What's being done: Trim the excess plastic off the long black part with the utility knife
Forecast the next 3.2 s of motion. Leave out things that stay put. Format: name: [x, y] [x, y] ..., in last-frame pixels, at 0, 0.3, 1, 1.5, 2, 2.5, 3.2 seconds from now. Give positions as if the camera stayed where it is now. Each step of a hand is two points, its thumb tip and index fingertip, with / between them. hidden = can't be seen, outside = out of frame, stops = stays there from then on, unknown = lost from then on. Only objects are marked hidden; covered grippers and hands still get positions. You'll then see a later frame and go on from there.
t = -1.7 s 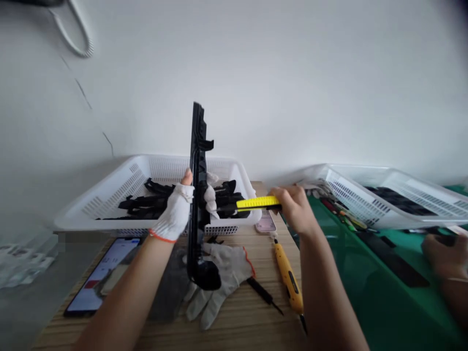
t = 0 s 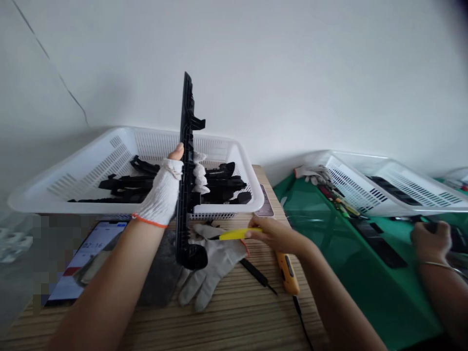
left hand: [182, 145]/[205, 155] [179, 146]/[212, 148] [182, 146]/[208, 157] [185, 142]/[208, 158] [181, 144]/[212, 149] [181, 144]/[213, 149] [184, 144]/[210, 155]
right hand: [244, 233]/[252, 237] [247, 218]/[248, 221] [262, 197]/[263, 194] [264, 194]/[263, 194] [266, 204]/[264, 195] [263, 200]/[263, 195] [266, 205]/[264, 198]

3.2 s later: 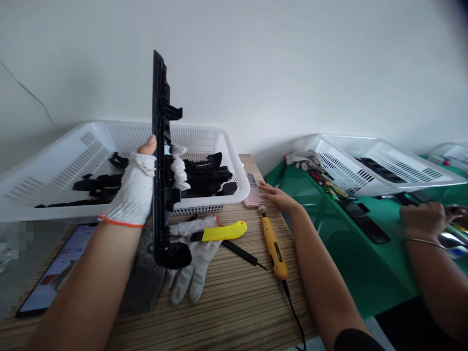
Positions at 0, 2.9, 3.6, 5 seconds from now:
long black plastic part: [162, 161] [194, 140] [162, 130] [152, 114]
yellow utility knife: [221, 233] [218, 140] [224, 184] [229, 200]
left hand: [155, 137]/[185, 147] [210, 194]/[206, 163] [155, 128]/[175, 149] [188, 163]/[184, 151]
right hand: [256, 195]/[254, 187] [175, 162]/[196, 167] [221, 196]/[214, 189] [227, 207]/[220, 199]

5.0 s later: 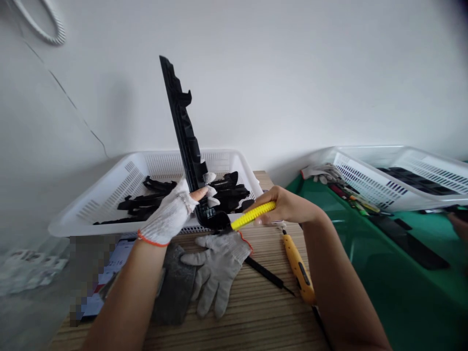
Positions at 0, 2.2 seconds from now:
long black plastic part: [188, 148] [186, 205]
yellow utility knife: [251, 216] [260, 258]
left hand: [215, 184]/[210, 174] [196, 167]/[199, 177]
right hand: [249, 222]/[241, 215] [257, 243]/[246, 227]

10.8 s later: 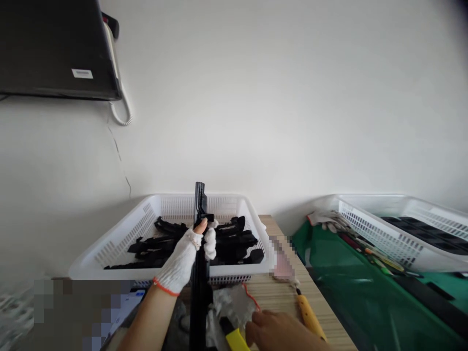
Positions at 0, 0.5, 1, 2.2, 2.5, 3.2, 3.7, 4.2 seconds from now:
long black plastic part: [200, 270] [200, 271] [200, 274] [198, 295] [200, 294] [201, 289] stops
yellow utility knife: [235, 337] [253, 298] [282, 233] [253, 235] [260, 223] outside outside outside
left hand: [214, 219]/[214, 227] [207, 212]/[214, 220] [202, 210]/[212, 221] [206, 222]/[220, 230] [204, 215]/[224, 219] [204, 215]/[224, 224] [205, 214]/[225, 226] [210, 211]/[226, 223]

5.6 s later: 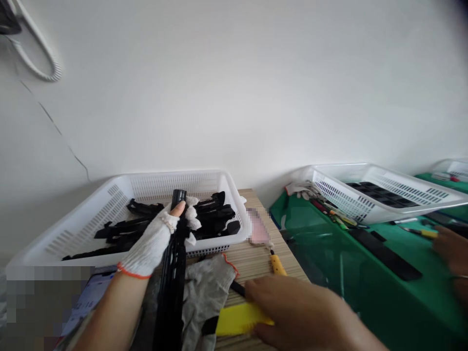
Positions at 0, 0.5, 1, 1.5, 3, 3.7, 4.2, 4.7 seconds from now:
long black plastic part: [173, 273] [178, 269] [178, 267] hidden [179, 279] [180, 292] [182, 289] [187, 281]
yellow utility knife: [240, 319] [289, 182] [274, 182] [264, 186] [256, 284] [214, 238] [217, 224] [220, 235]
left hand: [193, 201]/[195, 204] [177, 195]/[193, 206] [202, 217]/[198, 209] unknown
right hand: [261, 334]/[258, 317] [312, 174]/[293, 201] [291, 173]/[280, 207] [280, 179]/[273, 209] [258, 280]/[271, 292] [222, 229]/[237, 249] [223, 217]/[233, 240] [218, 233]/[226, 243]

